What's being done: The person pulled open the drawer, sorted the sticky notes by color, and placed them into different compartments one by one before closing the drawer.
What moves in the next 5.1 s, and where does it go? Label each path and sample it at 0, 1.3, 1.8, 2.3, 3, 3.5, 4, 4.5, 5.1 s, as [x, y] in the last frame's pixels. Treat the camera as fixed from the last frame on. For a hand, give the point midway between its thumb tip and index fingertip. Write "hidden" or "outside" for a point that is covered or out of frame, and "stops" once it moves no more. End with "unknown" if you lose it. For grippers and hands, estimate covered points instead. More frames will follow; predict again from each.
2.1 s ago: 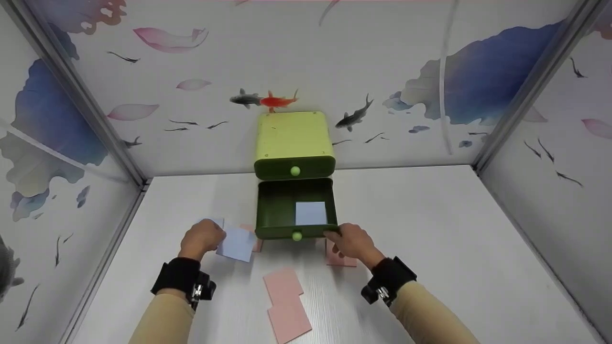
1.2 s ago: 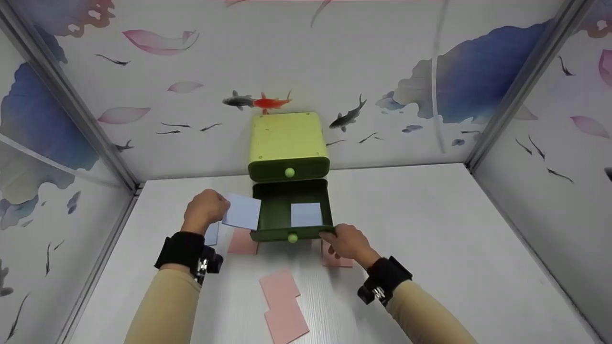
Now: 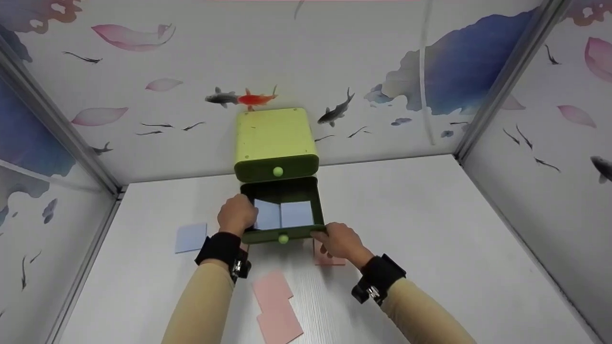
left hand: [257, 214] [251, 213] [221, 223] [211, 242] [191, 247] [194, 247] [195, 251] [191, 249] [187, 241]

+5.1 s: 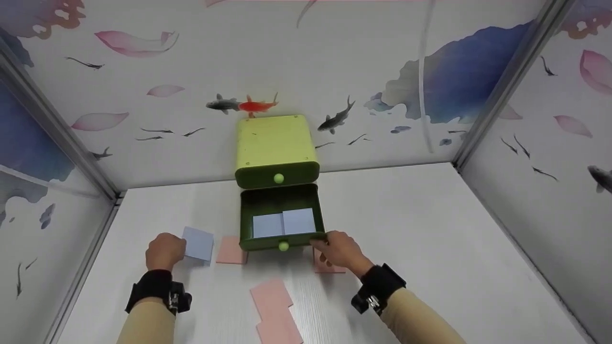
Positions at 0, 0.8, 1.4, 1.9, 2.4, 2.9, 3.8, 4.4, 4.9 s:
blue sticky note pad: [197, 244] [211, 224] [237, 217] [259, 218] [269, 223] [269, 226] [262, 229] stops
left hand: [186, 247] [204, 219] [230, 212] [247, 218] [256, 223] [257, 229] [259, 225] [271, 259] [289, 258]

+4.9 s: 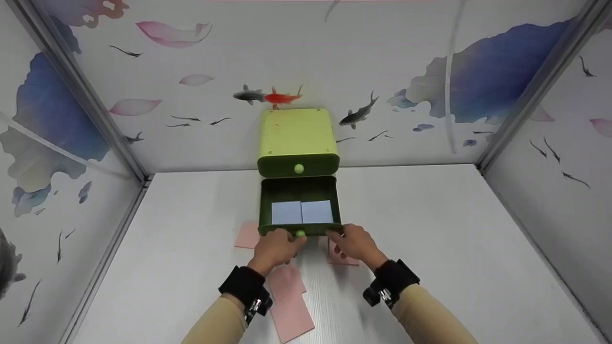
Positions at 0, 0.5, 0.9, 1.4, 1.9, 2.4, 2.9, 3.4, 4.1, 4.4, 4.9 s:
green drawer with round knob: [299, 208] [300, 208] [299, 205] [299, 199] [299, 191] [299, 189] stops
left hand: [305, 246] [306, 241] [308, 231] [308, 219] [308, 206] [307, 196] [307, 193] [306, 192] [306, 194] [302, 204] [286, 229]
right hand: [335, 239] [335, 239] [336, 230] [335, 221] [333, 208] [332, 198] [331, 195] [330, 195] [329, 198] [328, 204] [305, 212]

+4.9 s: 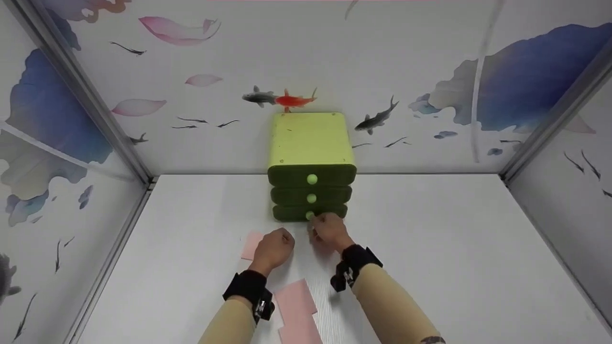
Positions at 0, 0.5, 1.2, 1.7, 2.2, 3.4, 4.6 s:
green drawer with round knob: [309, 213] [309, 213] [310, 215] [309, 216] [310, 219] [310, 229] [310, 235]
left hand: [296, 242] [296, 241] [298, 243] [297, 246] [299, 249] [297, 259] [296, 270]
right hand: [316, 224] [314, 222] [316, 225] [317, 228] [318, 235] [319, 256] [317, 267]

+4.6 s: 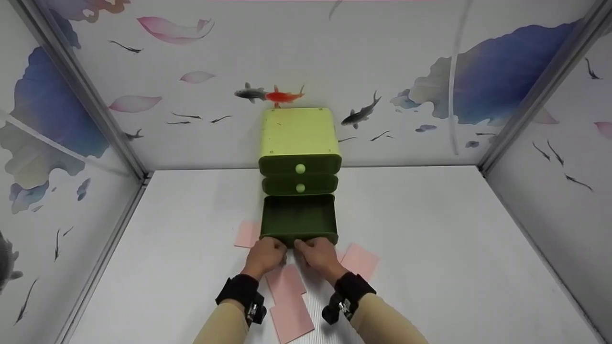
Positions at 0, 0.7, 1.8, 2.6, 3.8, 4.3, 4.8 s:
pink sticky note pad: hidden [324, 263] [321, 262] [323, 265] [326, 277] [330, 276] [328, 263]
left hand: [287, 254] [290, 254] [293, 254] [303, 252] [300, 250] [297, 251] [272, 253]
right hand: [306, 250] [334, 252] [335, 267] [336, 271] [339, 267] [344, 263] [343, 255]

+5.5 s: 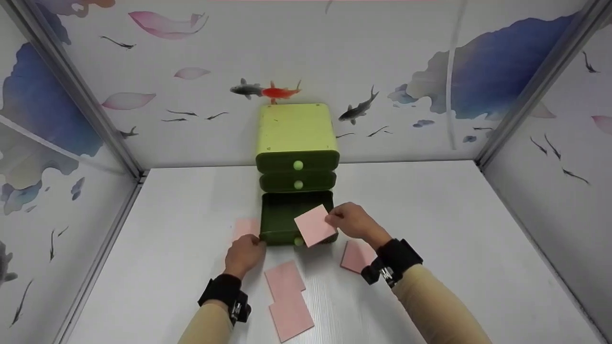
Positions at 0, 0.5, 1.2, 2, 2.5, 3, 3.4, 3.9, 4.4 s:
pink sticky note pad: [316, 226] [299, 210] [283, 214] [280, 222] stops
right hand: [335, 225] [318, 212] [301, 216] [296, 227] [301, 227] [304, 223] [313, 214] [357, 232] [363, 247]

